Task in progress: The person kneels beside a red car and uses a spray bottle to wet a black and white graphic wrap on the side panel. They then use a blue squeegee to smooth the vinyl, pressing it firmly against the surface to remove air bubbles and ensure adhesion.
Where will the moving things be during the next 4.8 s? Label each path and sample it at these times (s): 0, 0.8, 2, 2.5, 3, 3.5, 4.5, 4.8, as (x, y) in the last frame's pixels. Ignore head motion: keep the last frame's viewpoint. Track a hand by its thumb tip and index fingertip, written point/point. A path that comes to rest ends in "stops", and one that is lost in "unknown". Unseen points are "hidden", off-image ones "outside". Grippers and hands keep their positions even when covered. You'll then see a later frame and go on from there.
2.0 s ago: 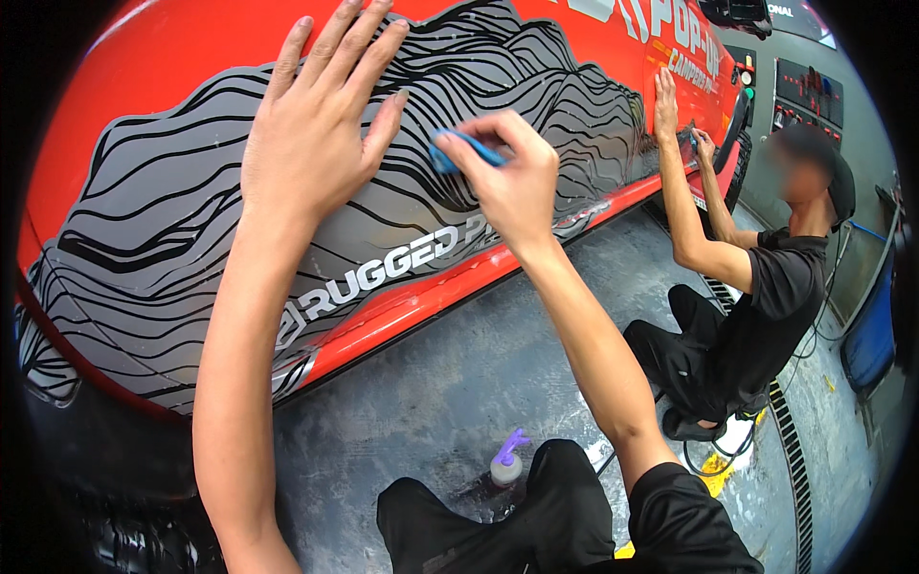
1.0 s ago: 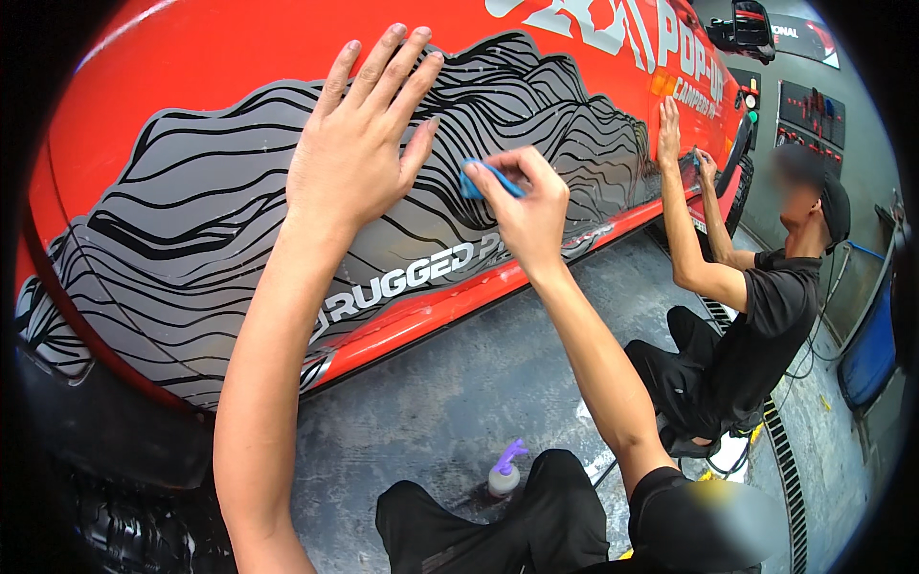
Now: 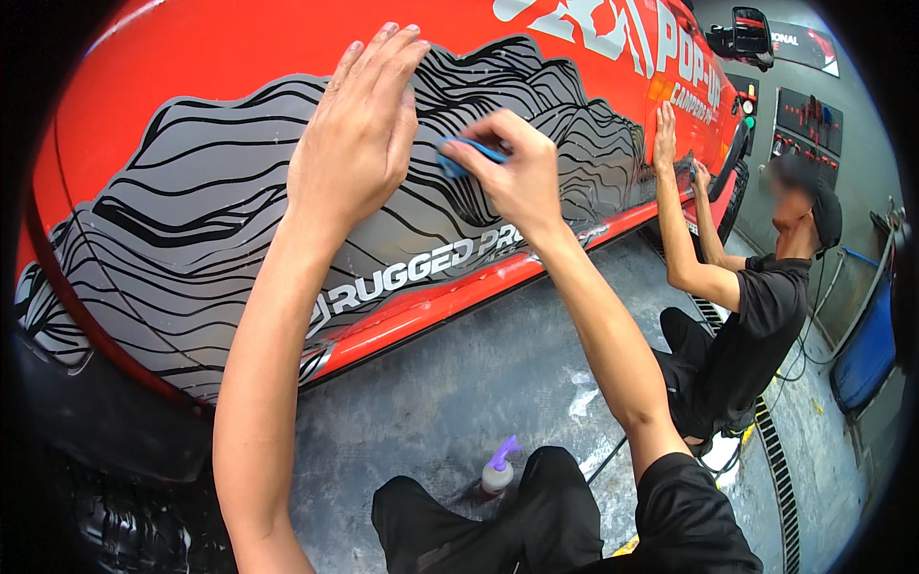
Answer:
small blue squeegee pad: (464, 158) (490, 207) (467, 168) (445, 162) (465, 180) (470, 184) (456, 184) (504, 194)
right hand: (447, 149)/(467, 142) (475, 188)/(491, 186) (447, 164)/(464, 147) (424, 159)/(439, 139) (458, 166)/(462, 154) (464, 167)/(465, 157) (450, 159)/(455, 149) (493, 166)/(497, 153)

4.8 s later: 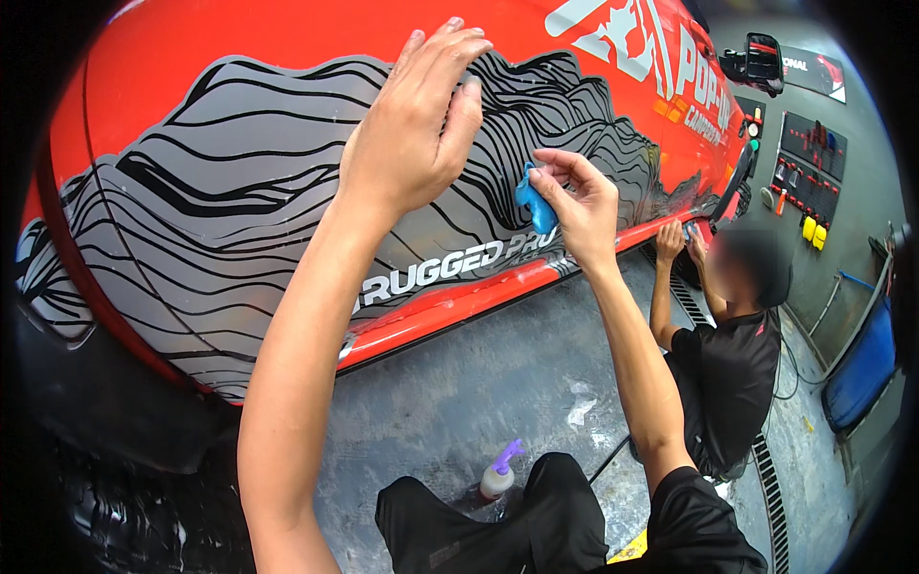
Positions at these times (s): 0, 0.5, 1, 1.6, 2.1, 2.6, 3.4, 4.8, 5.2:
small blue squeegee pad: (536, 199) (496, 189) (479, 192) (446, 171) (465, 174) (456, 175) (445, 165) (452, 139) (449, 139)
right hand: (527, 172)/(531, 160) (492, 182)/(487, 168) (481, 222)/(476, 178) (467, 192)/(447, 156) (487, 201)/(469, 167) (481, 206)/(461, 160) (460, 198)/(450, 146) (454, 165)/(445, 130) (458, 168)/(447, 128)

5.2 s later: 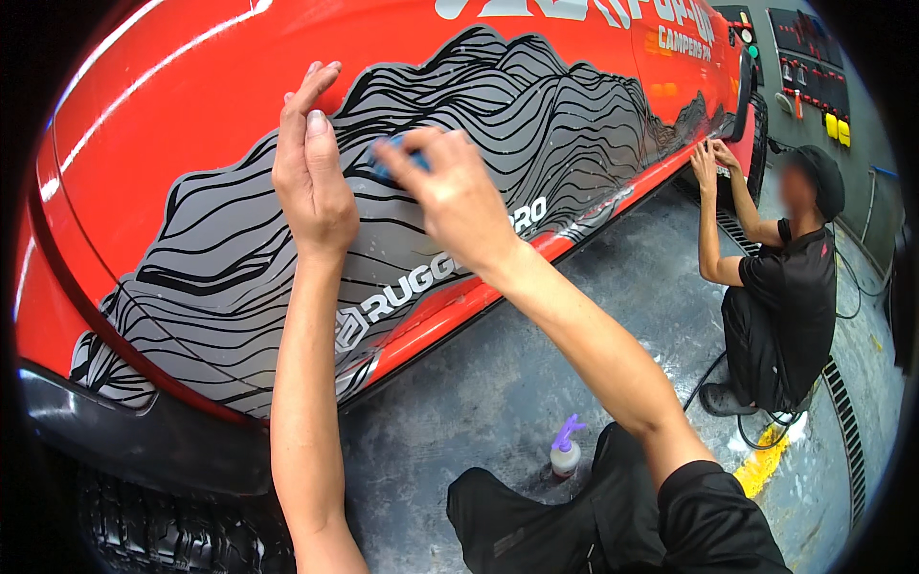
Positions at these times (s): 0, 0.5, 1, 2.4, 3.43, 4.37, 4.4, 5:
small blue squeegee pad: (395, 158) (382, 160) (408, 178) (469, 182) (434, 193) (480, 219) (479, 218) (460, 206)
left hand: (313, 124)/(334, 72) (314, 123)/(332, 73) (311, 125)/(335, 73) (327, 119)/(349, 74) (331, 112)/(350, 70) (333, 114)/(360, 72) stops
right hand: (414, 180)/(388, 148) (402, 184)/(374, 150) (434, 207)/(392, 168) (483, 212)/(455, 167) (442, 222)/(423, 179) (479, 243)/(463, 196) (484, 245)/(470, 200) (466, 238)/(453, 189)

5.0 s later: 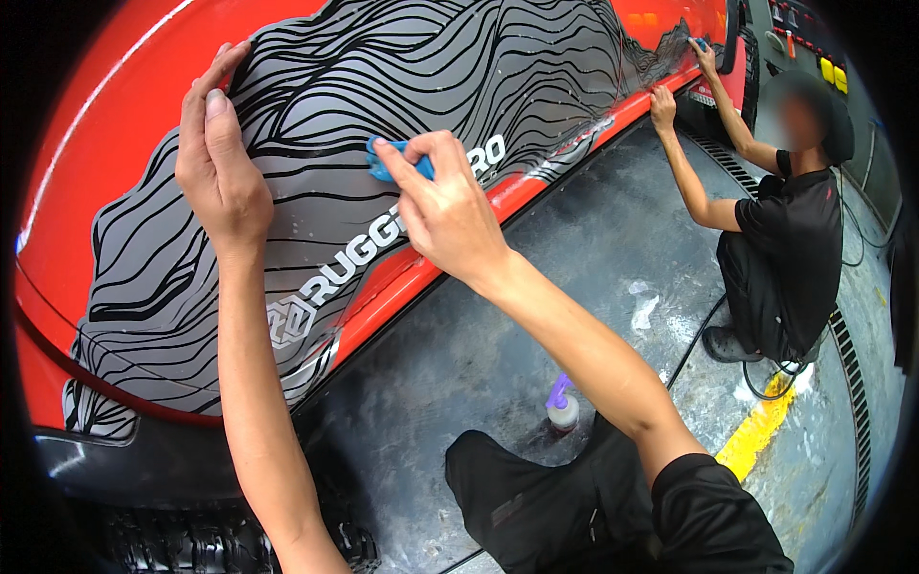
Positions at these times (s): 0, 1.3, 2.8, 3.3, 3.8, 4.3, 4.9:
small blue squeegee pad: (395, 161) (333, 165) (410, 131) (439, 140) (382, 101) (415, 114) (427, 132)
left hand: (218, 100)/(246, 49) (223, 104)/(254, 52) (334, 101)/(330, 44) (339, 95)/(336, 40) (323, 97)/(335, 36) (321, 92)/(333, 30) (312, 97)/(327, 34)
right hand: (411, 195)/(380, 143) (352, 190)/(337, 153) (428, 163)/(393, 109) (451, 170)/(425, 118) (407, 128)/(370, 90) (429, 137)/(401, 103) (432, 156)/(401, 114)

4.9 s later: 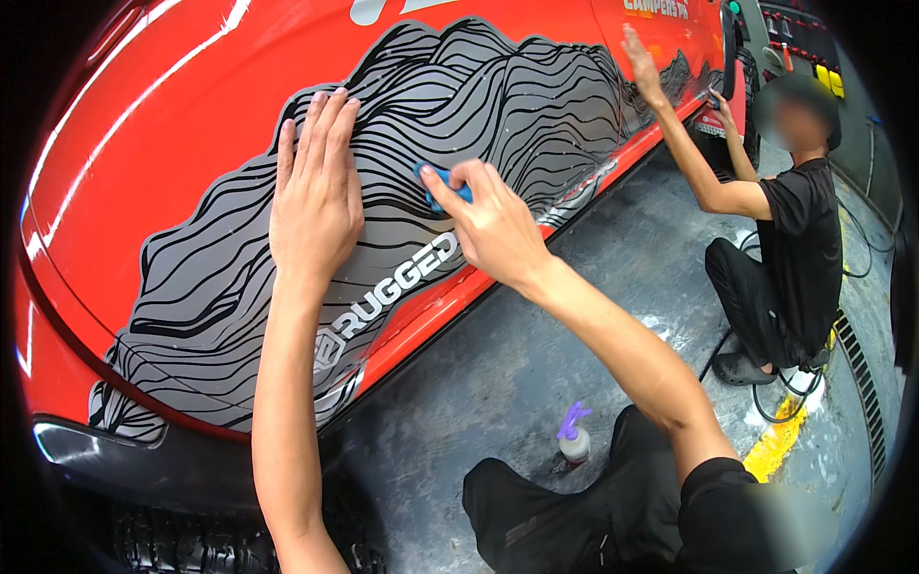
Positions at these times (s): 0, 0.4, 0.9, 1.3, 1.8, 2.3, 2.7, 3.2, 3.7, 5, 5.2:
small blue squeegee pad: (442, 188) (436, 195) (416, 193) (453, 198) (444, 190) (396, 176) (400, 164) (555, 259) (546, 361) (520, 400) (516, 406)
left hand: (342, 155)/(353, 99) (346, 153)/(355, 101) (345, 157)/(355, 105) (346, 155)/(355, 103) (345, 155)/(355, 103) (326, 163)/(335, 109) (332, 156)/(344, 104) (417, 256)/(421, 220) (541, 370)/(530, 350) (486, 391)/(503, 403) (497, 383)/(503, 381)
right hand: (447, 209)/(419, 172) (454, 220)/(421, 177) (433, 222)/(394, 172) (461, 223)/(428, 181) (468, 220)/(429, 180) (409, 191)/(387, 155) (418, 177)/(405, 155) (553, 253)/(544, 240) (545, 349)/(533, 362) (516, 396)/(502, 406) (522, 388)/(511, 403)

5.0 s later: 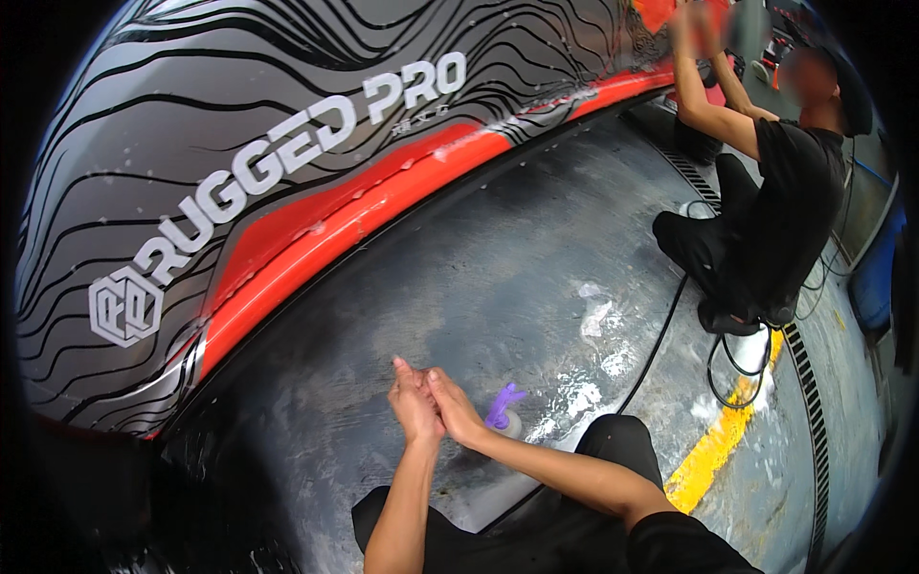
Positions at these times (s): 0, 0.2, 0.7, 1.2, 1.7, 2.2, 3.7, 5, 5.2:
small blue squeegee pad: (438, 375) (433, 382) hidden hidden hidden hidden hidden (445, 368) (441, 355)
left hand: (395, 361)/(417, 378) (409, 351)/(417, 349) (429, 352)/(415, 327) (445, 360)/(446, 351) (438, 355)/(449, 343) (447, 360)/(463, 355) (467, 352)/(489, 358) (427, 365)/(443, 391) (441, 364)/(445, 371)
right hand: (434, 370)/(415, 380) (441, 360)/(426, 376) (436, 369)/(413, 366) (452, 342)/(431, 367) (450, 337)/(444, 349) (456, 335)/(455, 372) (467, 363)/(454, 367) (441, 374)/(439, 364) (443, 351)/(441, 344)

